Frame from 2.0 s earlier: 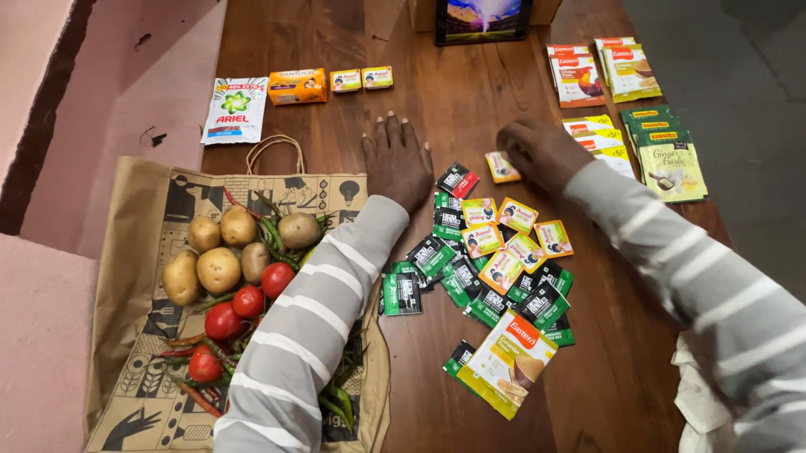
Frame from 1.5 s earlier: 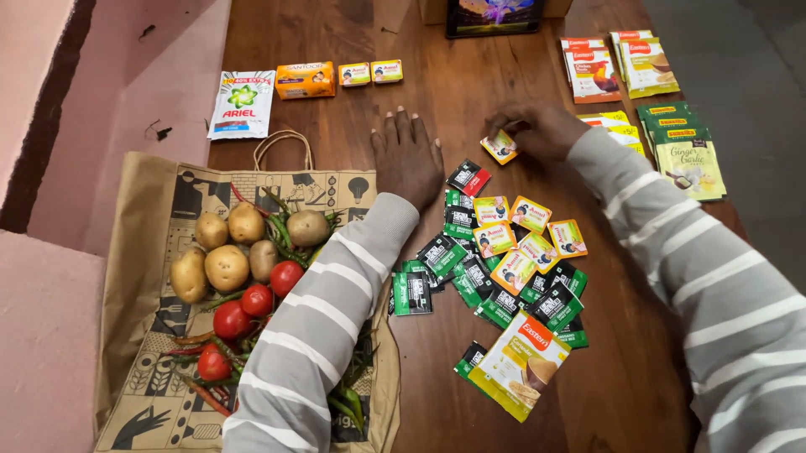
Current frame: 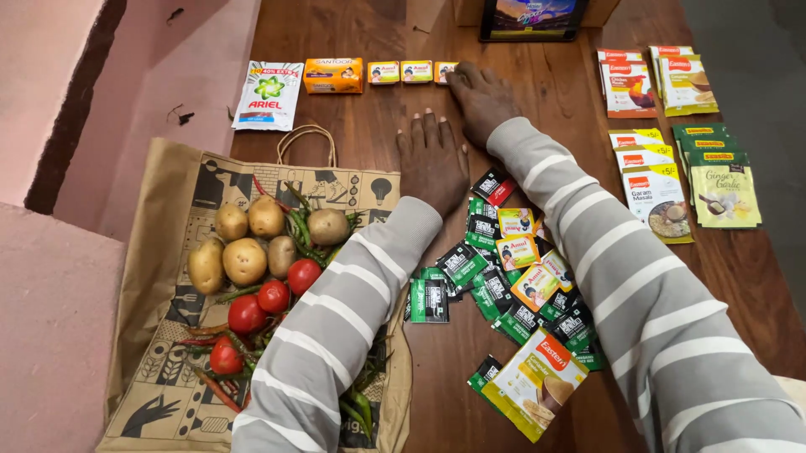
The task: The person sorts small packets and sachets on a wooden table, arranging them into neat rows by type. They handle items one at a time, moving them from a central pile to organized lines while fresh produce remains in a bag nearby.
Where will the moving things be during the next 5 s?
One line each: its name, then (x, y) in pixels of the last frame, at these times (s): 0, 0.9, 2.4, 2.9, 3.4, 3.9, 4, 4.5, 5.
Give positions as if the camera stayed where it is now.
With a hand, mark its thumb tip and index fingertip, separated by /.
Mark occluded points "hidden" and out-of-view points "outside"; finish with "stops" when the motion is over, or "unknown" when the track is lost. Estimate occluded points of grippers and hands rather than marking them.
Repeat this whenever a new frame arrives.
yellow Amul butter pack: (515, 221) (515, 221) (521, 133) (506, 125) (488, 82) (478, 72) stops
right hand: (467, 113)/(450, 75) (469, 108)/(454, 67) (526, 130)/(541, 143) (524, 147)/(512, 134) (497, 109)/(485, 86) (488, 104)/(474, 73) (489, 105)/(473, 73) (487, 101)/(474, 72) (489, 101)/(497, 59)

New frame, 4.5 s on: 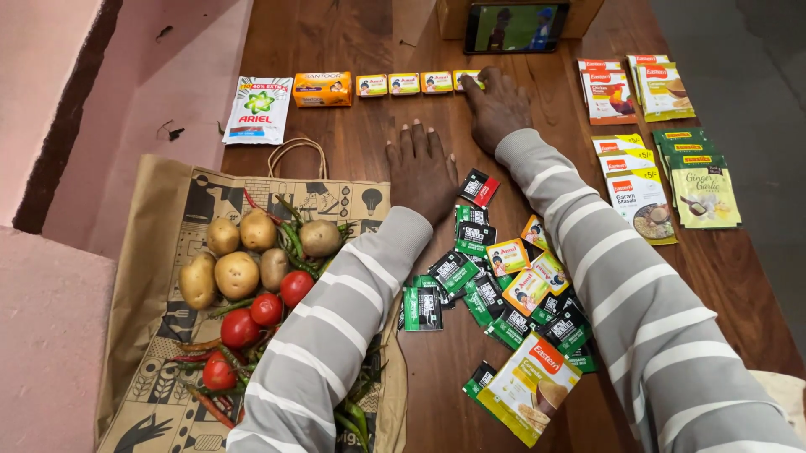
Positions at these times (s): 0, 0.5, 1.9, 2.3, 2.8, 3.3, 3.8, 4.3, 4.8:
yellow Amul butter pack: (536, 233) (536, 233) (524, 105) (513, 87) (502, 78) stops
right hand: (478, 108)/(465, 80) (480, 108)/(487, 67) (530, 122)/(525, 112) (522, 108)/(508, 92) (523, 115)/(506, 75) (521, 112)/(505, 80) (522, 111)/(505, 79) (515, 114)/(528, 73) (514, 263)/(504, 219)

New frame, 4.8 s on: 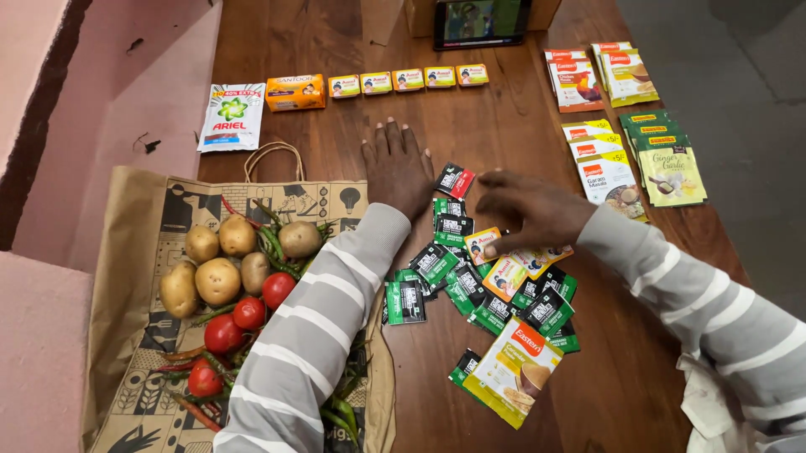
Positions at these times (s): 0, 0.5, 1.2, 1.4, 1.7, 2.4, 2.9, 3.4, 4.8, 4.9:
yellow Amul butter pack: (485, 245) (497, 173) (508, 102) (512, 78) (506, 70) stops
yellow Amul butter pack: (553, 241) (553, 241) (553, 241) (553, 241) (553, 241) (553, 241) (550, 238) (528, 157) (538, 84) (538, 84)
right hand: (494, 251)/(482, 209) (510, 175)/(510, 158) (502, 132)/(508, 113) (506, 110)/(512, 82) (503, 108)/(505, 73) (502, 102)/(525, 60) (562, 251)/(530, 230) (533, 156)/(541, 138) (540, 116)/(540, 91) (539, 116)/(541, 91)

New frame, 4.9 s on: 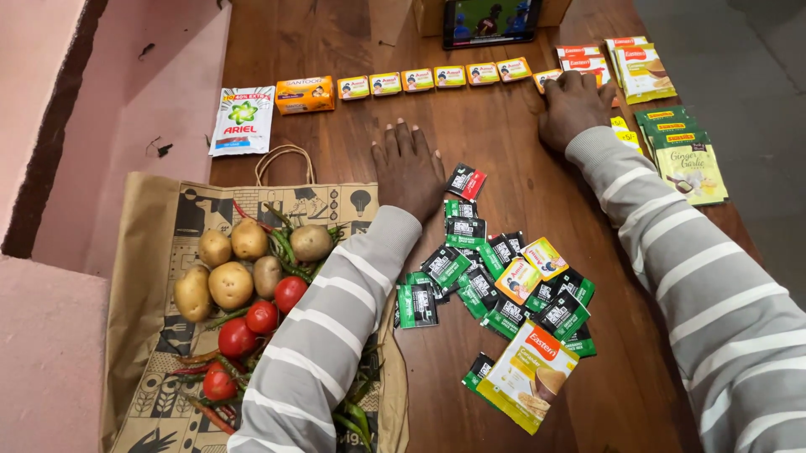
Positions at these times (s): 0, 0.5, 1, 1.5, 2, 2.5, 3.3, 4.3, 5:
yellow Amul butter pack: (544, 258) (544, 258) (544, 258) (544, 258) (544, 258) (540, 258) (554, 254) (492, 159) (492, 158)
red and black sachet: (466, 181) (466, 181) (466, 181) (466, 181) (466, 181) (466, 181) (472, 184) (360, 134) (287, 132)
right hand: (548, 113)/(550, 87) (539, 102)/(550, 80) (537, 99)/(544, 72) (526, 96)/(509, 73) (522, 102)/(511, 71) (535, 263)/(514, 237) (550, 252)/(544, 232) (496, 165)/(498, 152) (494, 163)/(497, 149)

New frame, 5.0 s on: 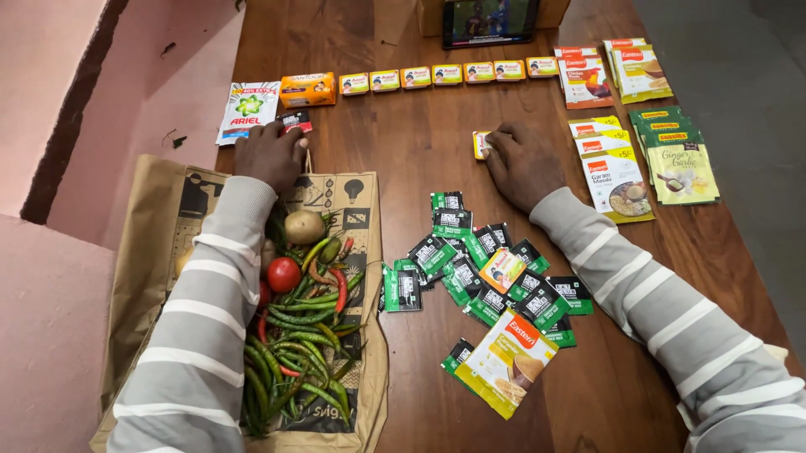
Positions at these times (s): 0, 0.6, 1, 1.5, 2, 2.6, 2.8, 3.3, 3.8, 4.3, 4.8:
yellow Amul butter pack: (484, 145) (485, 143) (489, 143) (511, 143) stops
red and black sachet: (499, 235) (499, 235) (499, 235) (494, 232) (489, 228) (470, 173) (475, 170) (453, 162) (370, 128) (350, 120) (338, 120)
left hand: (304, 143)/(297, 133) (301, 142)/(296, 130) (307, 138)/(296, 116) (412, 183)/(412, 161) (451, 233)/(456, 210) (455, 224)/(457, 210) (444, 200)/(463, 180) (455, 179)/(443, 170) (387, 141)/(364, 124) (378, 148)/(351, 131) (375, 144)/(339, 131)
right hand: (489, 152)/(493, 139) (491, 152)/(495, 139) (497, 152)/(501, 140) (477, 230)/(477, 192) (487, 213)/(496, 199) (480, 150)/(492, 151) (491, 145)/(496, 144) (503, 153)/(506, 146) (498, 156)/(504, 146) stops

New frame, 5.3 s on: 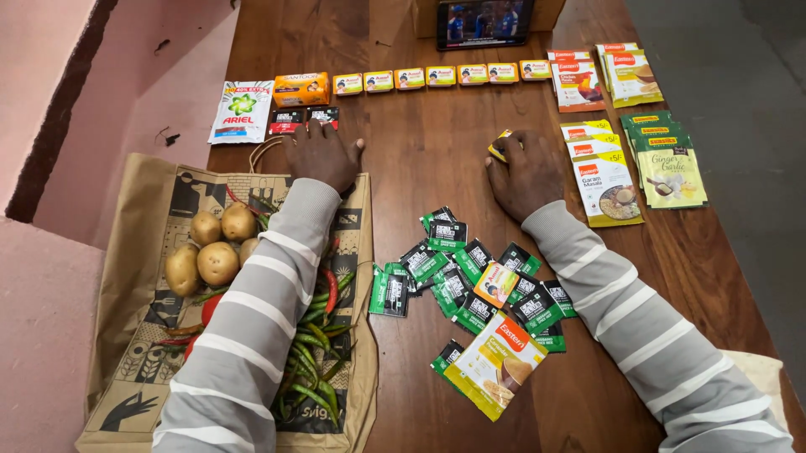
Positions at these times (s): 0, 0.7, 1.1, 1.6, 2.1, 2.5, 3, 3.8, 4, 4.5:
yellow Amul butter pack: (500, 146) (503, 147) (487, 144) (468, 142) (450, 136) (377, 113) (357, 110) stops
left hand: (359, 142)/(324, 131) (359, 141)/(323, 125) (397, 160)/(386, 137) (470, 173)/(461, 151) (454, 158)/(445, 151) (371, 130)/(377, 128) (375, 141)/(357, 126) (357, 134)/(350, 110) (356, 134)/(348, 110) (396, 159)/(388, 135)
right hand: (490, 161)/(498, 147) (494, 160)/(506, 142) (489, 165)/(497, 134) (485, 167)/(490, 136) (489, 164)/(495, 140) (488, 163)/(491, 152) (487, 163)/(489, 156) (488, 165)/(489, 158) (488, 166)/(489, 159) (461, 214)/(467, 195)

